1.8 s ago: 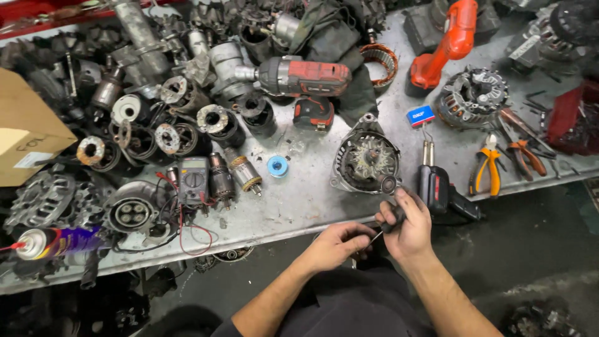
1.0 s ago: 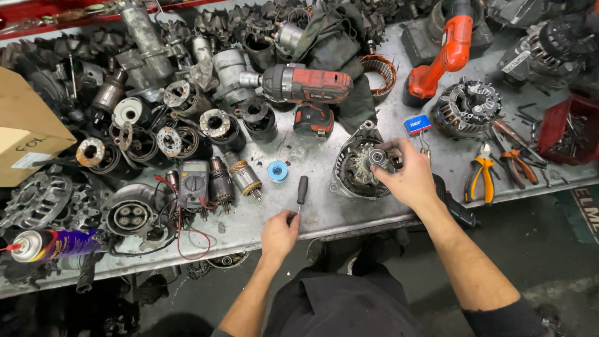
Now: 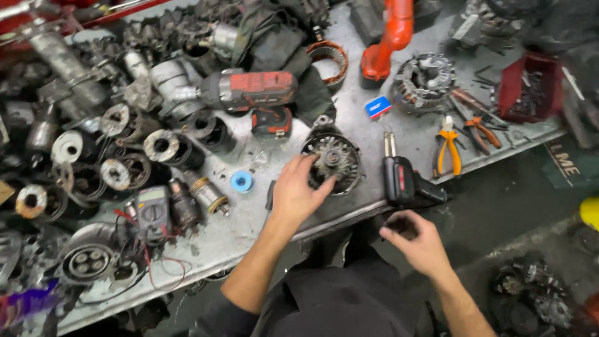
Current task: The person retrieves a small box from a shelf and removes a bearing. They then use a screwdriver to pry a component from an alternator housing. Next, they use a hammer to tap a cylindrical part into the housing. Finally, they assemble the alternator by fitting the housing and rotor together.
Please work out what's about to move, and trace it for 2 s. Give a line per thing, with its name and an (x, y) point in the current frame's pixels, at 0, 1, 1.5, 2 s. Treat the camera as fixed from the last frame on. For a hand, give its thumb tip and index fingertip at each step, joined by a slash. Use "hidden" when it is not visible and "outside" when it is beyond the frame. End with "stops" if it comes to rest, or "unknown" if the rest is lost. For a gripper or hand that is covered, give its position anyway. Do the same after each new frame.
left hand: (331, 179)/(315, 157) (339, 173)/(331, 154) (340, 153)/(332, 141) (318, 169)/(305, 158)
right hand: (383, 232)/(388, 222) (382, 248)/(383, 241) (378, 241)/(379, 233) (439, 166)/(443, 135)

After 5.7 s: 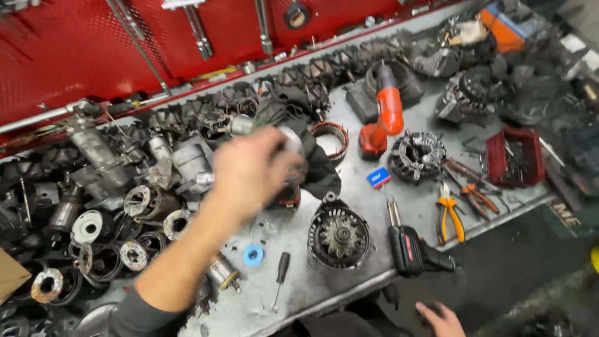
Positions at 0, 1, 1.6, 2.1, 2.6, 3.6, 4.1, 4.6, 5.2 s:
cylindrical metal sleeve: (289, 143) (359, 229) (361, 228) hidden hidden (375, 235) (365, 240) stops
black-handled club hammer: (559, 183) (559, 183) (559, 183) (559, 183) (569, 171) (500, 222) (396, 250) (391, 251) (396, 246)
left hand: (299, 159)/(286, 149) (366, 244)/(353, 235) (372, 234)/(367, 222) (310, 258)/(306, 252) (294, 242)/(300, 236) (393, 241)/(382, 231) (381, 243)/(373, 235) stops
right hand: (422, 310)/(420, 306) (423, 326)/(421, 330) (443, 298)/(437, 299) (563, 217)/(582, 198) (585, 188)/(587, 185) (500, 254)/(499, 252) (406, 281)/(419, 271) (398, 284)/(418, 282) (397, 276)/(423, 275)

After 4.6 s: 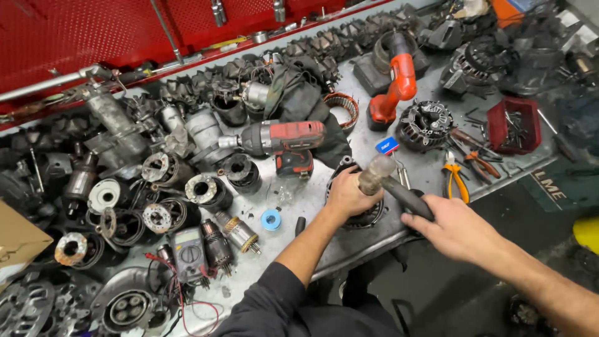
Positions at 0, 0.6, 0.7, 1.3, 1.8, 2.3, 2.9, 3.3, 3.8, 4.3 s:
black-handled club hammer: (395, 188) (401, 178) (419, 165) (405, 174) (401, 192) (391, 190) (398, 181) (405, 186) (431, 195) (428, 193)
left hand: (383, 191)/(374, 184) (383, 193)/(375, 185) (382, 193)/(375, 182) (383, 193)/(376, 179) (380, 195)/(372, 173) (382, 193)/(378, 175) (381, 194)/(373, 184) (383, 194)/(375, 173) (342, 218)/(338, 212) (366, 286)/(369, 259)
right hand: (402, 218)/(420, 218) (402, 206)/(425, 208) (411, 195)/(431, 193) (403, 203)/(422, 197) (405, 218)/(424, 223) (395, 216)/(414, 215) (405, 210)/(430, 213) (410, 215)/(431, 216) (438, 225)/(453, 239) (435, 222)/(441, 237)

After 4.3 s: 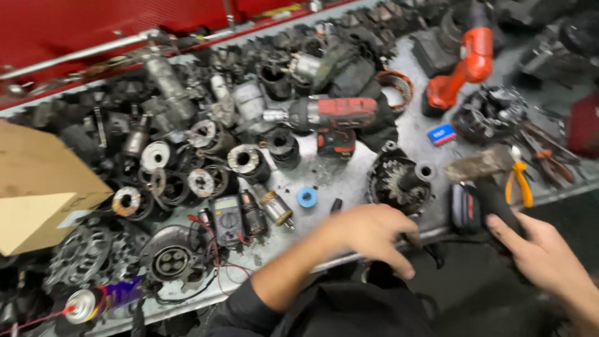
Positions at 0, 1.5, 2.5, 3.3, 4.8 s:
cylindrical metal sleeve: (418, 175) (417, 175) (414, 175) (420, 174) (393, 184)
black-handled club hammer: (490, 189) (454, 181) (454, 196) (473, 161) (500, 291)
left hand: (406, 273)/(412, 247) (427, 192)/(428, 179) (426, 191)/(432, 168) (429, 190)/(431, 172) (404, 199)/(398, 192)
right hand: (492, 222)/(495, 238) (470, 225)/(484, 211) (471, 236)/(477, 214) (472, 207)/(491, 196) (474, 321)/(482, 322)

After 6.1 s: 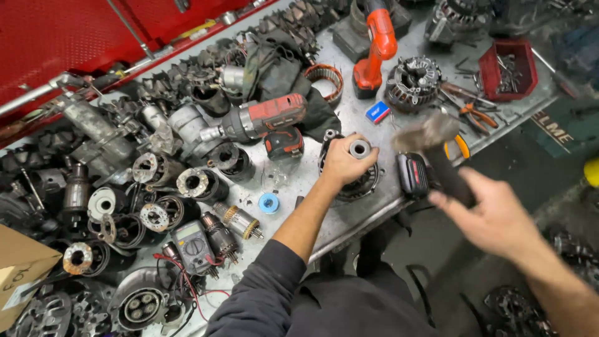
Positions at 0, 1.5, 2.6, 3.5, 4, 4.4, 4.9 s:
cylindrical metal sleeve: (358, 150) (357, 153) (358, 154) (360, 154) (316, 141) (292, 177) (291, 172)
black-handled club hammer: (439, 159) (369, 147) (370, 145) (391, 165) (437, 228) (420, 212) (381, 135)
left hand: (377, 150)/(367, 150) (373, 159)/(366, 142) (375, 158)/(365, 143) (377, 159)/(366, 146) (340, 133)/(331, 132) (313, 173)/(294, 172) (309, 178)/(284, 161)
right hand: (432, 197)/(446, 190) (395, 179)/(409, 167) (404, 181)/(411, 165) (418, 201)/(424, 183) (433, 261)/(435, 253) (420, 238)/(421, 234) (400, 138)/(397, 127)

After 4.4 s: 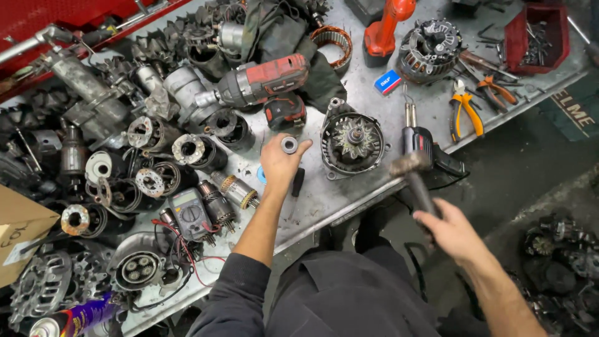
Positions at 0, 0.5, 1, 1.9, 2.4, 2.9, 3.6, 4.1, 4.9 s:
small ball bearing: (356, 137) (356, 137) (356, 137) (357, 125) (354, 102) (356, 100) hidden hidden (358, 128)
alternator housing with rotor: (353, 143) (353, 143) (353, 143) (351, 134) (352, 119) (354, 117) (355, 126) (350, 134) (358, 132)
cylindrical metal sleeve: (289, 146) (289, 142) (286, 138) (286, 138) (286, 138) (286, 138) (286, 138) (286, 138) (288, 123)
black-handled club hammer: (417, 185) (388, 103) (375, 97) (385, 74) stops
left hand: (311, 143)/(292, 142) (307, 149)/(282, 130) (372, 164)/(351, 119) (366, 154)/(343, 115) (365, 135)/(345, 96) (365, 135)/(345, 100) (363, 144)/(350, 106) (360, 160)/(347, 123) (306, 126)/(295, 106)
right hand: (416, 215)/(417, 212) (405, 111)/(403, 100) (388, 87)/(387, 74) (365, 126)/(358, 112) (369, 108)/(354, 86) (365, 101)/(355, 85) (357, 111)/(364, 100) (346, 128)/(360, 121) (427, 197)/(426, 195)

